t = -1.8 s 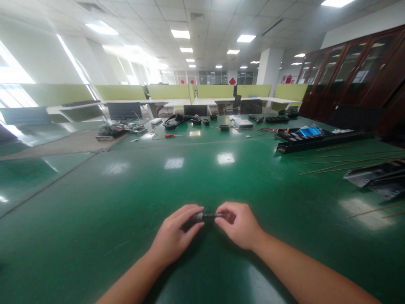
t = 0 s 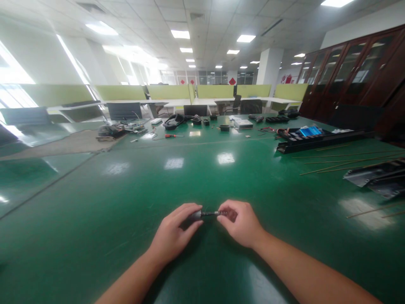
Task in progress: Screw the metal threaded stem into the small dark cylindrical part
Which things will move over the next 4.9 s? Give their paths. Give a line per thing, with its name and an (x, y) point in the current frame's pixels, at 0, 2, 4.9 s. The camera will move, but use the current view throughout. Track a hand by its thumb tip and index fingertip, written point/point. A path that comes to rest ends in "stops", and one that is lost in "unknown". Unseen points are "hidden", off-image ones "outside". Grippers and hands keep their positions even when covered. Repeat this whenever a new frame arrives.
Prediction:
dark cylindrical part with metal threaded stem: (202, 215) hidden (101, 207)
left hand: (200, 221)/(202, 209) (160, 244)/(158, 218) (124, 205)/(114, 198)
right hand: (220, 218)/(219, 216) (204, 241)/(203, 233) (215, 202)/(210, 205)

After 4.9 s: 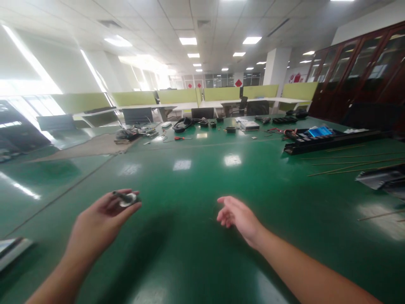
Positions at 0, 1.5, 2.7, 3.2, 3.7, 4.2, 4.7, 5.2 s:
dark cylindrical part with metal threaded stem: (125, 199) (218, 217) stops
left hand: (143, 199)/(135, 193) (221, 225)/(223, 214) (219, 223)/(220, 210) stops
right hand: (223, 199)/(218, 202) (228, 221)/(222, 213) (227, 220)/(220, 215) (226, 221)/(220, 215) (225, 220)/(219, 216) (223, 220)/(218, 216) stops

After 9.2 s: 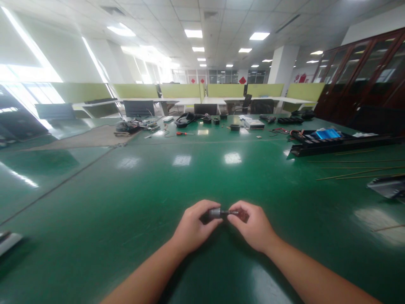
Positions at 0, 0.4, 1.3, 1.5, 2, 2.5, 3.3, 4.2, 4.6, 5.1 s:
dark cylindrical part with metal threaded stem: (219, 213) (218, 213) (218, 211) (218, 211) (217, 211) (217, 210) (217, 209) (190, 191) hidden hidden
left hand: (219, 219)/(220, 209) (218, 219)/(219, 208) (218, 217)/(218, 207) (218, 218)/(219, 207) (217, 216)/(218, 206) (217, 216)/(218, 206) (216, 215)/(217, 205) (197, 194)/(195, 191) unknown
right hand: (231, 217)/(229, 215) (232, 216)/(230, 216) (233, 214)/(232, 214) (233, 214)/(232, 213) (234, 214)/(232, 214) (234, 213)/(233, 213) (235, 213)/(234, 213) (239, 199)/(245, 217) (230, 209)/(241, 223) (228, 208)/(237, 222)

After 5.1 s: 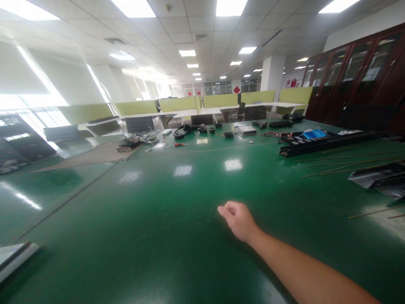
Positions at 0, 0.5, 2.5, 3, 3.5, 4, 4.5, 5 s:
dark cylindrical part with metal threaded stem: hidden hidden hidden hidden (131, 206) (208, 217) (208, 216) (209, 220)
right hand: (219, 208)/(228, 220) (209, 232)/(208, 229) (208, 244)/(205, 241) (208, 244)/(204, 241) (209, 245)/(204, 242) (218, 227)/(214, 213) stops

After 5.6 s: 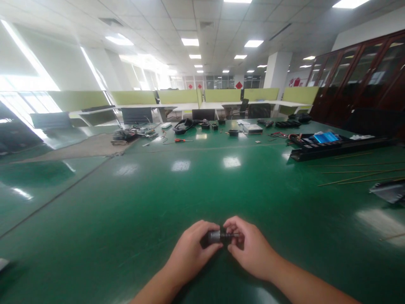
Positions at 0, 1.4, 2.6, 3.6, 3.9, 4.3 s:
left hand: (217, 245)/(220, 234) (221, 251)/(221, 238) stops
right hand: (234, 248)/(224, 231) (229, 247)/(225, 244) stops

